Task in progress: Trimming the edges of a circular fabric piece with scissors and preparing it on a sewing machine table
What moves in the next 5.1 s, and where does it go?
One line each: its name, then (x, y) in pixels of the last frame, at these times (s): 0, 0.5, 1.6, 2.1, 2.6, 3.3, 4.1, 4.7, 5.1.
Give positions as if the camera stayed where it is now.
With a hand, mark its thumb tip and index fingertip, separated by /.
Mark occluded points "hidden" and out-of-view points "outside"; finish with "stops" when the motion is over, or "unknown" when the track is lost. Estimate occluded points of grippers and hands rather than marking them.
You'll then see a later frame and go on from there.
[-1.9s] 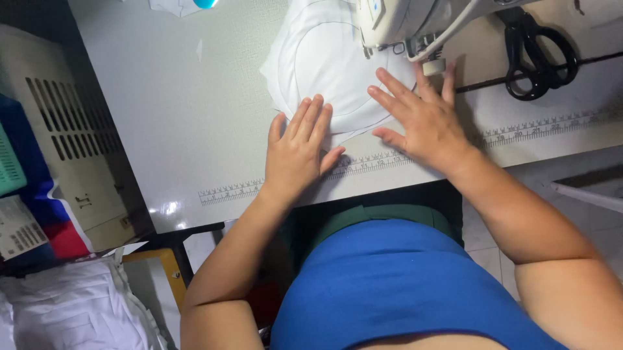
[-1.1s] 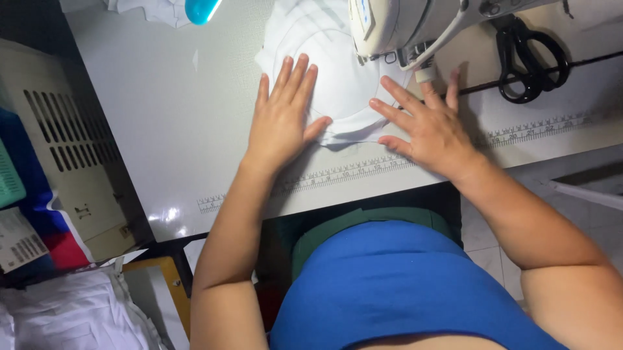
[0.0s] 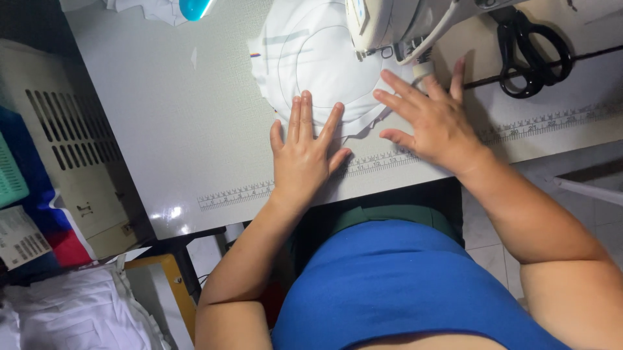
white circular quilted fabric piece: (329, 64) (328, 62) (330, 68) (333, 66) (338, 65) (343, 68) (343, 63) (342, 56) (340, 57)
left hand: (346, 151)/(339, 104) (352, 152)/(338, 108) (362, 143)/(349, 107) (356, 134)/(349, 94) (349, 127)/(334, 90) (366, 141)/(346, 100) (369, 121)/(352, 79) (368, 119)/(349, 84) (385, 125)/(368, 91)
right hand: (381, 138)/(376, 92) (377, 139)/(373, 90) (381, 111)/(384, 75) (387, 104)/(387, 70) (386, 113)/(385, 72) (371, 120)/(375, 71) (381, 117)/(378, 82) (389, 98)/(384, 71) (383, 100)/(376, 76)

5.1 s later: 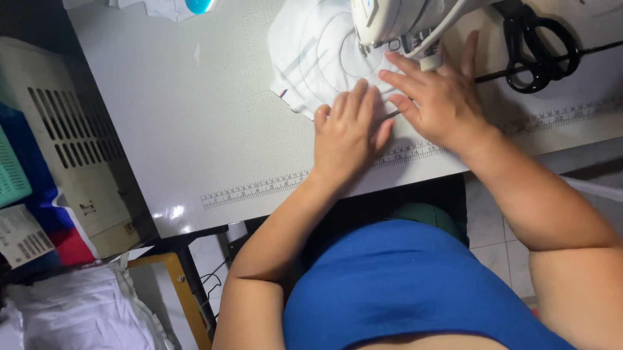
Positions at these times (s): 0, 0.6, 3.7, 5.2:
white circular quilted fabric piece: (345, 52) (338, 53) (302, 68) (274, 114)
large black scissors: (521, 20) (521, 20) (521, 20) (407, 126)
left hand: (391, 122)/(373, 87) (385, 129)/(370, 92) (333, 93)/(300, 44) (298, 155)/(265, 128)
right hand: (389, 96)/(381, 72) (390, 68)/(382, 46) unknown

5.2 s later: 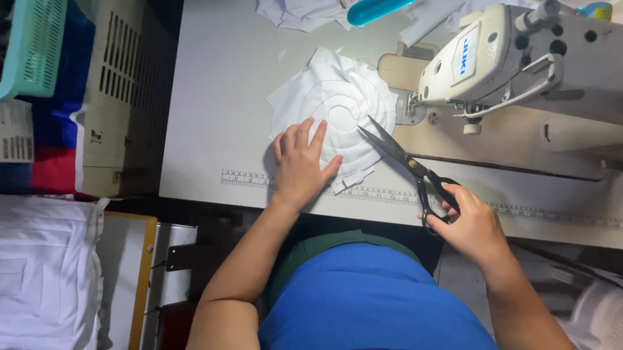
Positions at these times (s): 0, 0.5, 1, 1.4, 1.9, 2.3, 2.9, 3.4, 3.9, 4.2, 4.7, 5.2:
white circular quilted fabric piece: (337, 117) (337, 116) (335, 116) (339, 116) (337, 105) (328, 99) (334, 98) (334, 99) (330, 111) (319, 119) (278, 114) (297, 142)
large black scissors: (421, 172) (421, 175) (413, 166) (418, 164) (442, 185) (415, 201) (392, 175) (392, 175) (393, 172) (420, 160) (506, 187) (515, 136)
left hand: (340, 157)/(324, 124) (340, 156)/(324, 124) (337, 155)/(325, 125) (335, 153)/(324, 124) (366, 144)/(366, 133) (333, 114)/(335, 109) (330, 105)/(333, 104) (328, 106)/(331, 104) (317, 122)/(321, 113) (294, 129)/(297, 118) (292, 156)/(300, 134) (324, 139)/(325, 114)
right hand: (429, 220)/(444, 189) (437, 225)/(449, 191) (431, 210)/(440, 184) (430, 210)/(440, 190) (446, 235)/(450, 214) (425, 234)/(418, 227) (392, 221)/(399, 205) (392, 223)/(397, 208) (399, 218)/(411, 195) (417, 213)/(428, 189) (498, 234)/(521, 220) (498, 172)/(523, 163)

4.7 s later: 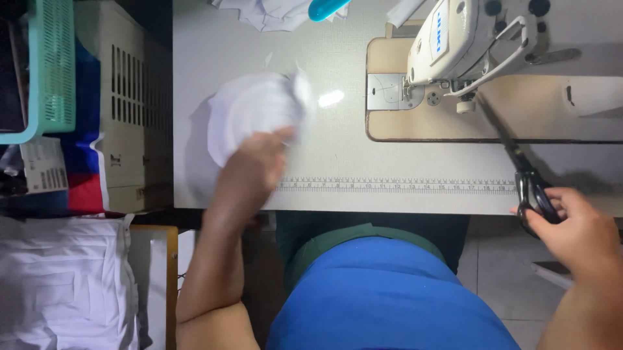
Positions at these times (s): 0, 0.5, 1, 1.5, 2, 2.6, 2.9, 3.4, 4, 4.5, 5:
white circular quilted fabric piece: (259, 119) (286, 142) (291, 137) (304, 135) (304, 135) (306, 135) (306, 135) (306, 135) (330, 130) (307, 154) (308, 155)
large black scissors: (521, 163) (528, 104) (526, 101) (433, 202) (399, 193) (401, 188) (398, 181) (447, 179) (454, 183) (442, 183) (411, 197)
left hand: (280, 158)/(286, 135) (316, 136)/(314, 110) (330, 97)/(334, 93) (353, 114)/(351, 113) (346, 124)/(344, 122) (342, 127)/(341, 125) (342, 131)/(340, 129) (274, 219)/(262, 218) (326, 152)/(330, 149) (281, 119)/(288, 108) (315, 111)/(317, 110)
right hand: (520, 214)/(546, 197) (515, 147)/(544, 133) (517, 141)/(537, 140) (470, 249)/(455, 219) (442, 220)/(416, 226) (441, 214)/(418, 222) (436, 206)/(417, 216) (468, 223)/(454, 212) (468, 224)/(459, 208) (461, 231)/(451, 212) (436, 235)/(425, 223)

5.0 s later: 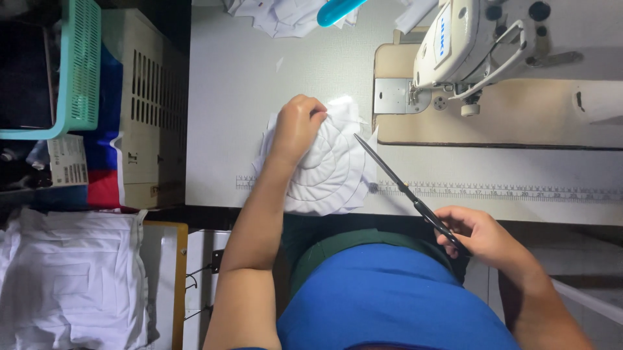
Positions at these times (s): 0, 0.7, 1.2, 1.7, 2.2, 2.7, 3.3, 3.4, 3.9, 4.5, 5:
white circular quilted fabric piece: (314, 157) (323, 155) (322, 155) (319, 157) (320, 157) (327, 172) (322, 159) (321, 159) (318, 153) (322, 158) (325, 157)
large black scissors: (415, 200) (384, 151) (380, 147) (463, 177) (548, 128) (541, 114) stops
left hand: (322, 115)/(324, 115) (316, 101)/(317, 100) (318, 99)/(318, 99) (173, 158)/(175, 156) (309, 218)/(321, 174) (299, 216)/(325, 188) (327, 155)/(314, 127) (345, 172)/(325, 136) (334, 208)/(332, 169) (309, 222)/(313, 201) (331, 199)/(309, 154)
right hand: (439, 238)/(429, 227) (402, 194)/(409, 167) (397, 189)/(406, 162) (495, 224)/(493, 198) (533, 171)/(557, 163) (539, 157)/(558, 139) (472, 165)/(470, 155) (428, 171)/(424, 163) (353, 203)/(344, 178) (364, 183)/(353, 183) (335, 206)/(330, 162)

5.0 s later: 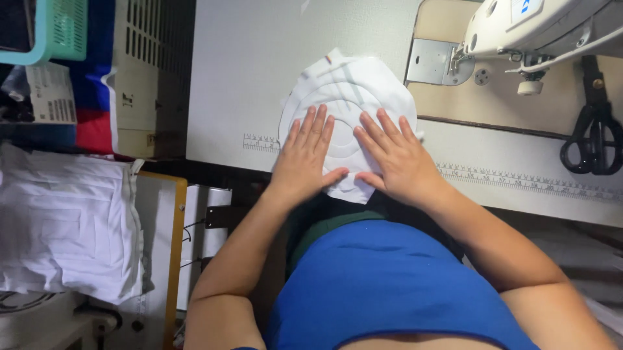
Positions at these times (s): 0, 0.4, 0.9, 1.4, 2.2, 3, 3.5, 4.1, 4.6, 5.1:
white circular quilted fabric piece: (348, 126) (344, 149) (350, 143) (362, 131) (390, 126) (392, 126) (378, 129) stops
left hand: (349, 172)/(332, 121) (370, 143)/(354, 98) (361, 120)/(350, 86) (380, 80)/(375, 77) (407, 57)/(407, 47) (424, 73)/(431, 75) (438, 77)/(433, 72) (404, 43)/(413, 19) (404, 41)/(403, 41) (411, 96)/(421, 81)
right hand: (354, 181)/(355, 133) (384, 153)/(380, 130) (402, 123)/(414, 105) (426, 124)/(434, 115) (453, 130)/(456, 118) (476, 103)/(458, 97) (478, 109)/(454, 103) (482, 111)/(459, 99) (480, 106)/(457, 104) (459, 114)/(463, 102)

